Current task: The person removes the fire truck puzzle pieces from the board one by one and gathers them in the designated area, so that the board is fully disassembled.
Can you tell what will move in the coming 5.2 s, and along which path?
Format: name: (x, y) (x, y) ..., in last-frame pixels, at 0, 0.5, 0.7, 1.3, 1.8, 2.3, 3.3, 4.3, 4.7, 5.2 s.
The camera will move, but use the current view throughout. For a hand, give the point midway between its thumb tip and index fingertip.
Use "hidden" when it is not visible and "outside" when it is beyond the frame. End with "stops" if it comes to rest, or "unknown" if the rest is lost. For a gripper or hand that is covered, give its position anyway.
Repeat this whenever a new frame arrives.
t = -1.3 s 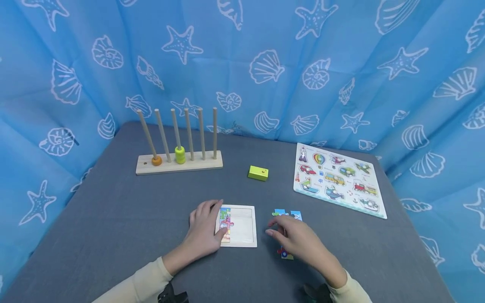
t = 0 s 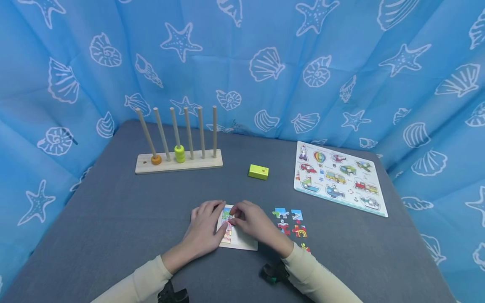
blue and green corner puzzle piece: (227, 213) (227, 213) (226, 213) (226, 214) (227, 215) (226, 215) (262, 208) (266, 213) stops
right hand: (236, 218) (235, 220) (234, 220) (236, 217) (235, 220) (236, 214) (269, 208) (273, 213) (268, 212) (236, 228)

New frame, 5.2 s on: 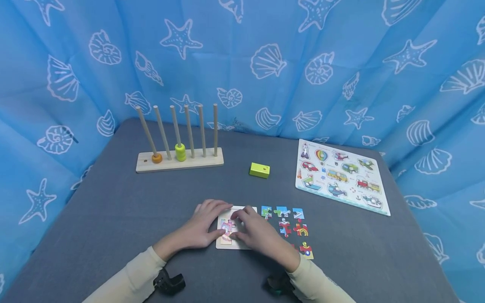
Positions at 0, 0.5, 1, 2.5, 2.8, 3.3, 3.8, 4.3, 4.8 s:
red truck window puzzle piece: (228, 225) (228, 226) (228, 227) (265, 223) (267, 227) stops
right hand: (237, 227) (235, 228) (236, 225) (271, 217) (276, 222) (274, 227) (271, 228) (240, 239) (234, 238)

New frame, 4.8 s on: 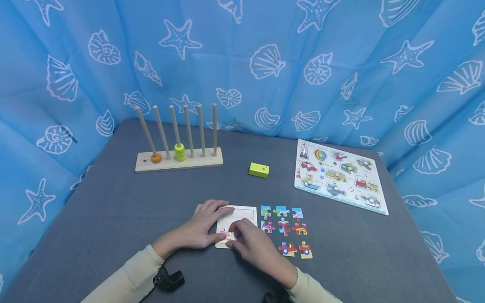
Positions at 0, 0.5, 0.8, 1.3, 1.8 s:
red and yellow corner puzzle piece: (227, 238) (226, 237) (226, 237) (262, 235) (267, 246)
right hand: (233, 237) (233, 236) (235, 234) (269, 231) (275, 242)

